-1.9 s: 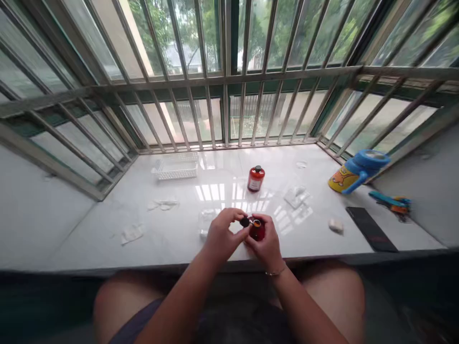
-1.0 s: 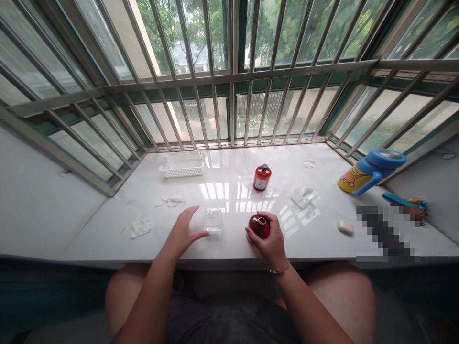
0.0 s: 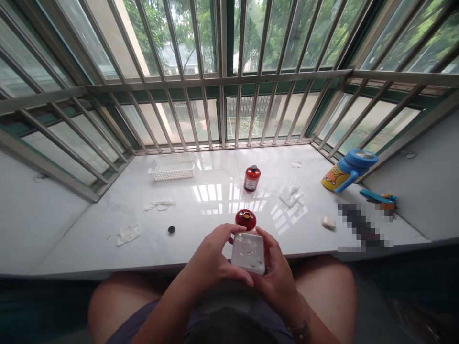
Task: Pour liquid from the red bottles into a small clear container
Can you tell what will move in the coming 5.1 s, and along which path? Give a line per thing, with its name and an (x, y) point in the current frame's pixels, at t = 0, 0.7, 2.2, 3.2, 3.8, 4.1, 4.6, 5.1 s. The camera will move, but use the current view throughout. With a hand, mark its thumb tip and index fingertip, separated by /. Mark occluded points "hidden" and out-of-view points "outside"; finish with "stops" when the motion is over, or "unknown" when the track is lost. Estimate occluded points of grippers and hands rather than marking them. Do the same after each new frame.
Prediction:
red bottle with white label: (245, 221) (237, 224) (231, 244) stops
small clear square bottle: (248, 252) (276, 239) (259, 242) (253, 239) stops
left hand: (256, 289)/(246, 231) (252, 239)/(237, 211) (240, 263)/(236, 227) (238, 259)/(233, 228) stops
right hand: (240, 272)/(257, 230) (270, 249)/(283, 225) (258, 254)/(255, 226) (258, 250)/(247, 222) (259, 249)/(246, 221) stops

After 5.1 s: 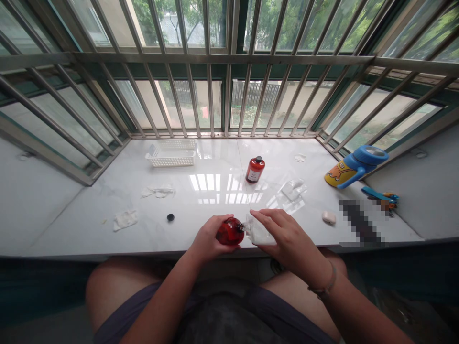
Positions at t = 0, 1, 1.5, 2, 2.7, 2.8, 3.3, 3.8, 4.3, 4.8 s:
right hand: (262, 238)/(250, 212) (264, 235)/(250, 213) (265, 235)/(250, 214) (267, 235)/(250, 214) (271, 235)/(250, 214) (272, 235)/(249, 214) (271, 234)/(249, 215) (269, 232)/(247, 215) (267, 228)/(245, 216) (267, 227)/(244, 217)

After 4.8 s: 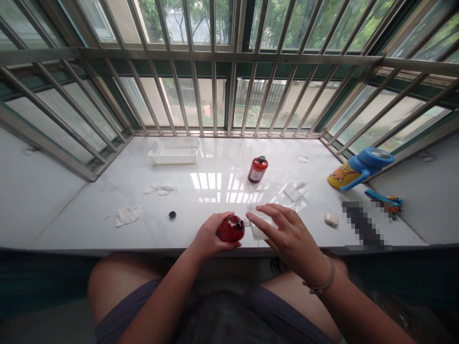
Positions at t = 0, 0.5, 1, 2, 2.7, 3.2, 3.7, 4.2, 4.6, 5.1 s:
small clear square bottle: (262, 225) (261, 224) (261, 223) (259, 221) (259, 220) (258, 218) (256, 217) (254, 215) (253, 215) (252, 213)
right hand: (270, 227)/(248, 216) (267, 226)/(247, 215) (265, 226)/(247, 216) (265, 225)/(245, 216) (264, 225)/(244, 217) (265, 225)/(244, 217) (264, 224)/(243, 218) (262, 223)/(241, 217) stops

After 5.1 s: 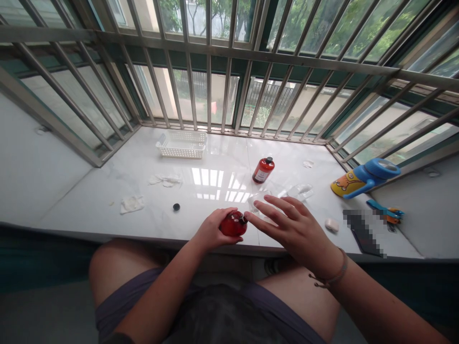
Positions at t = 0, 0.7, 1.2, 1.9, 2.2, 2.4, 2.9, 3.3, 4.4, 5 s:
red bottle with white label: (233, 225) (233, 224) (233, 224) (231, 222) (229, 221) (228, 220) (226, 211) stops
black bottle cap: (176, 206) (176, 206) (176, 206) (176, 206) (176, 206) (176, 206) (176, 206) (184, 205) (203, 203) (226, 202)
small clear square bottle: (261, 210) (260, 209) (259, 209) (259, 216) (263, 214) (264, 218) stops
left hand: (241, 242)/(237, 210) (241, 242)/(238, 209) (241, 242)/(238, 209) (240, 240)/(236, 209) (239, 237)/(232, 208) (237, 233)/(228, 206) (238, 224)/(224, 197) (193, 211)/(187, 219) (210, 207)/(207, 200) (230, 206)/(233, 200)
right hand: (267, 223)/(249, 217) (267, 220)/(246, 217) (266, 220)/(245, 217) (264, 220)/(248, 206) (260, 222)/(263, 199) (259, 227)/(269, 205) (260, 227)/(273, 211) (262, 227)/(279, 210) (261, 225)/(276, 213) (261, 225)/(276, 213)

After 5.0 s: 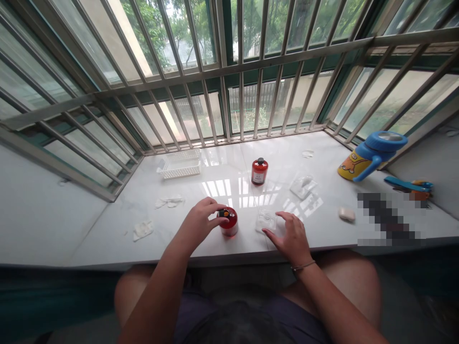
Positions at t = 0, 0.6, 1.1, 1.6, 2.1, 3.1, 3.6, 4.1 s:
left hand: (225, 216)/(228, 210) (226, 217)/(225, 209) (225, 219)/(228, 212) (229, 216)/(226, 214) (229, 216)/(226, 213) (230, 215)/(223, 208) (246, 212)/(227, 200) (238, 209)/(225, 214)

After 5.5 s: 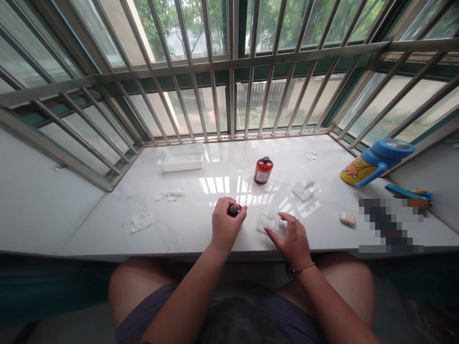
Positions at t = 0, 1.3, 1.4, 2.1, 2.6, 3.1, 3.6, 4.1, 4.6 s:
red bottle with white label: (232, 213) (203, 193) stops
black bottle cap: (234, 209) (199, 183) stops
small clear square bottle: (268, 223) (268, 223) (268, 223) (268, 223) (268, 223) (271, 222) (270, 223) (270, 224) (259, 230)
white tissue piece: (174, 195) (178, 194) (179, 193) (163, 188) (244, 207) (269, 204) (273, 214) (273, 215) (262, 225)
left hand: (242, 208)/(238, 210) (175, 197)/(179, 191) (174, 197)/(178, 193) (167, 188)/(162, 186) (250, 215)/(246, 206) (270, 211)/(270, 203) (276, 225)/(273, 210) (277, 231)/(267, 212) (265, 237)/(261, 222)
right hand: (267, 229)/(280, 214) (266, 228)/(279, 214) (266, 229)/(279, 214) (267, 228)/(279, 214) (267, 228)/(279, 214) (266, 228)/(279, 214) (268, 227)/(279, 214) (269, 228)/(278, 214) (267, 232)/(266, 217)

